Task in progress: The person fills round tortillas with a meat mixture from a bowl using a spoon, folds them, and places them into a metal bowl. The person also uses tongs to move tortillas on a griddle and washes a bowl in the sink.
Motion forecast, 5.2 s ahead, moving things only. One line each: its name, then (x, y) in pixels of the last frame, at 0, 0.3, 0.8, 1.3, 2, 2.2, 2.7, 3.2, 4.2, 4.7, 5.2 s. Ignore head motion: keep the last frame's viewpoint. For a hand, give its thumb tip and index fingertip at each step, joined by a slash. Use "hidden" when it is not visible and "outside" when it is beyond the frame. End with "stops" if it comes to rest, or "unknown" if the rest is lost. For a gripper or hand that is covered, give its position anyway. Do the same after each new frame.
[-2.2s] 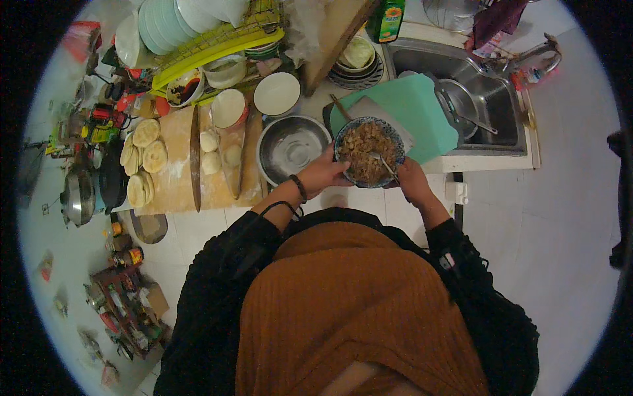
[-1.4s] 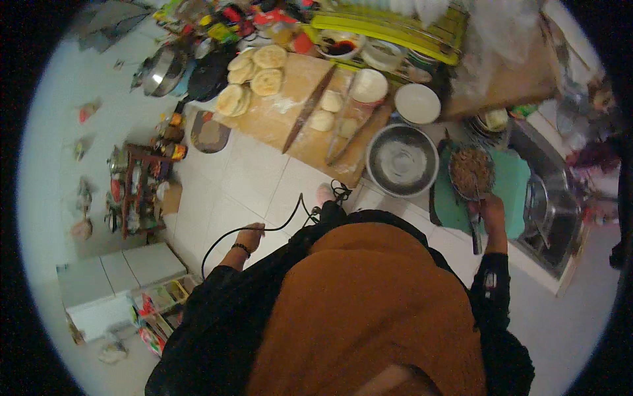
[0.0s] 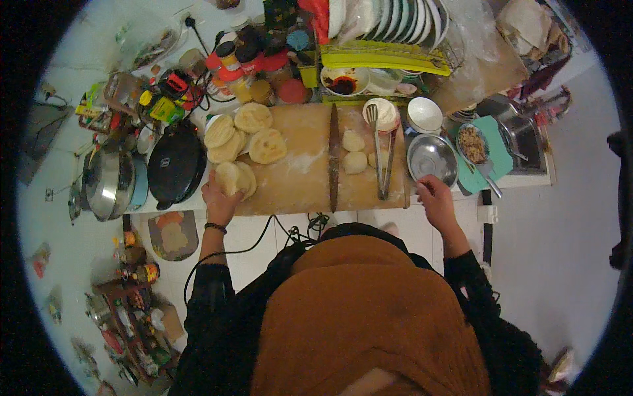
round flatbread: (228, 179) (319, 169) (364, 164) (362, 151) (370, 158) (366, 160) (246, 178) stops
split pocket flatbread: (220, 131) (220, 131) (220, 131) (220, 131) (220, 131) (220, 131) (220, 131) (220, 131) (213, 122) (409, 159) (432, 168)
left hand: (241, 194)/(213, 170) (314, 198)/(307, 138) (360, 186)/(346, 130) (365, 162)/(343, 120) (355, 151)/(347, 144) (343, 158)/(341, 147) (237, 185)/(227, 179) (264, 144)/(252, 122) (220, 125)/(197, 124) (375, 165)/(369, 136) (391, 160)/(391, 144)
right hand: (419, 185)/(417, 186) (361, 159)/(343, 173) (376, 169)/(368, 154) (374, 180)/(371, 150) (385, 164)/(377, 151) (389, 156)/(379, 152) (379, 173)/(373, 172) (388, 180)/(382, 180) (386, 191)/(382, 193) (380, 163)/(377, 152) (411, 169)/(422, 152)

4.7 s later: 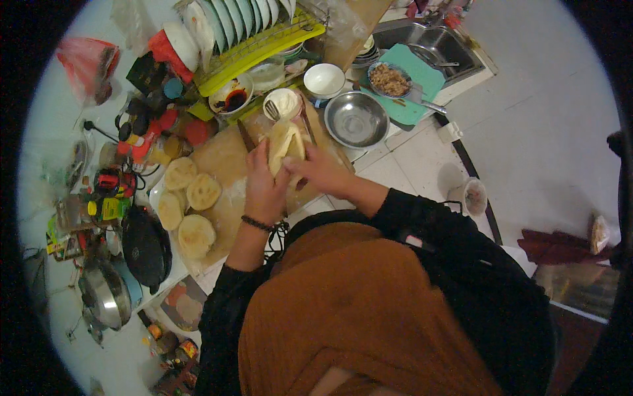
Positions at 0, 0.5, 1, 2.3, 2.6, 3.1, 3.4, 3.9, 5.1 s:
split pocket flatbread: (286, 145) (306, 137) (326, 145) (312, 167) (314, 167) (376, 136) (390, 108) (395, 111) (397, 121)
left hand: (286, 161)/(266, 138) (298, 148)/(292, 132) (310, 160)/(310, 144) (280, 156)/(311, 149) (275, 158)/(309, 148) (335, 140)/(360, 130) (350, 116)/(369, 107) (357, 110)/(381, 94) (411, 136)/(377, 129)
right hand: (285, 158)/(283, 148) (318, 146)/(320, 123) (331, 177)/(329, 172) (313, 206)/(307, 183) (317, 202)/(308, 180) (392, 168)/(382, 158) (404, 136)/(388, 124) (404, 90)/(395, 78) (425, 94)/(415, 85)

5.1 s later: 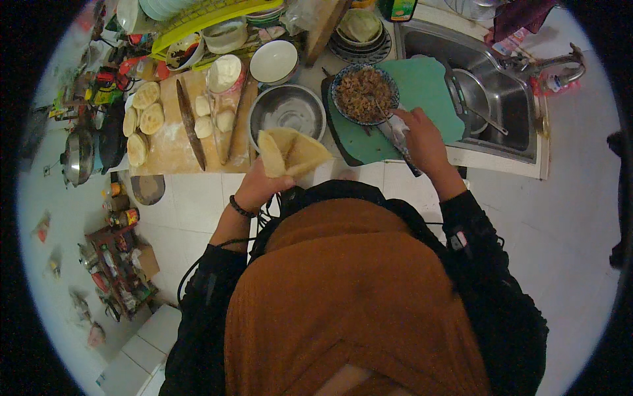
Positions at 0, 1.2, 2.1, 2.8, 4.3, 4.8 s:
metal spoon: (365, 126) (390, 88) (392, 87) (378, 94) (382, 94) (376, 95)
split pocket flatbread: (291, 153) (334, 140) (325, 129) (311, 126) (320, 106) hidden
left hand: (299, 180)/(292, 144) (337, 160)/(332, 137) (337, 154)/(314, 109) (321, 150)/(289, 105) (329, 128)/(297, 83) unknown
right hand: (400, 133)/(392, 114) (404, 84)/(402, 84) (402, 93)/(399, 90) (395, 88)/(388, 92) (390, 107)/(387, 97) (395, 89)/(387, 93)

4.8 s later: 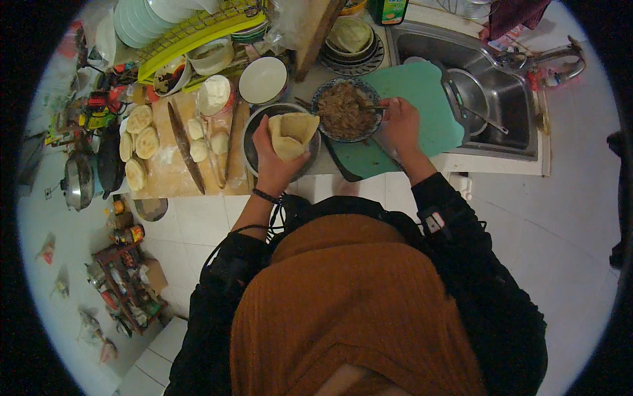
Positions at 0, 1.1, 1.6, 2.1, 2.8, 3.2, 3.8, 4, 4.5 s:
metal spoon: (371, 107) (350, 121) (345, 142) (343, 136) (331, 141) (354, 126) (378, 117) (382, 117) (395, 107)
split pocket flatbread: hidden (328, 122) (323, 129) (325, 128) (299, 126) (304, 126) (287, 127) (286, 131) (300, 128)
right hand: (390, 100)/(382, 104) (377, 117)/(369, 116) (369, 146)/(364, 141) (355, 151)/(358, 143) (338, 172)/(338, 162) (378, 126)/(373, 125) (390, 115)/(389, 117) (401, 115)/(396, 118) (430, 103)/(417, 112)

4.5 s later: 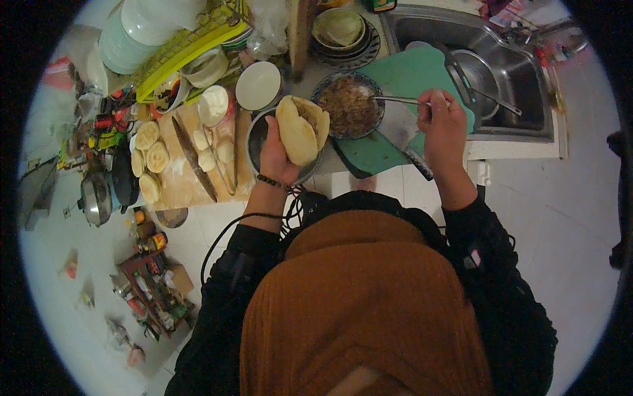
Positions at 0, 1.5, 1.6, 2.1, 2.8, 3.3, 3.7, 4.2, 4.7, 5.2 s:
metal spoon: (395, 99) (355, 116) (380, 98) stops
split pocket flatbread: (302, 130) (315, 129) (313, 128) (232, 182) (180, 231) (181, 251) (185, 249) (187, 250) (177, 232) (173, 223)
white plate: hidden hidden hidden hidden outside outside outside outside (294, 71) (300, 149)
left hand: (268, 118)/(294, 110) (286, 118)/(310, 109) (283, 118)/(306, 110) (206, 184)/(225, 163) (163, 239)/(172, 219) (168, 258)/(174, 242) (173, 256)/(179, 240) (174, 257)/(181, 241) (161, 235)/(171, 219) (156, 223)/(169, 210)
right hand: (431, 91)/(419, 101) (393, 102)/(386, 111) (412, 89)/(403, 99) (410, 93)/(416, 81) outside outside outside unknown

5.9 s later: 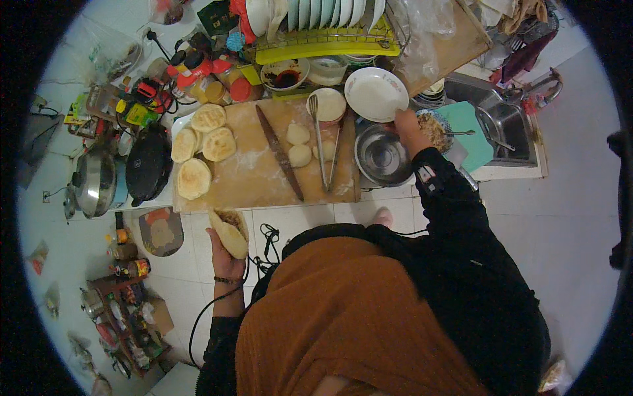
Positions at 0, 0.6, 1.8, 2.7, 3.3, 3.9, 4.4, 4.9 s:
split pocket flatbread: (229, 232) (329, 156) (316, 120) (356, 111) (383, 117) (375, 89) (369, 86) (369, 86)
white plate: (376, 94) (361, 87) stops
round flatbread: (209, 118) (209, 118) (209, 118) (209, 118) (209, 118) (209, 118) (209, 118) (197, 101)
left hand: (206, 229)/(224, 214) (302, 149)/(325, 142) (307, 135)/(307, 133) (309, 145)/(302, 144) (248, 186)/(253, 182) (222, 241)/(220, 238) (195, 140)/(181, 132) (200, 99)/(188, 100)
right hand: (394, 106)/(392, 105) (333, 178)/(342, 153) (361, 149)/(365, 137) (367, 120)/(369, 111) (393, 129)/(394, 119) (389, 94)/(391, 97) (423, 134)/(423, 132) (426, 192)/(424, 191)

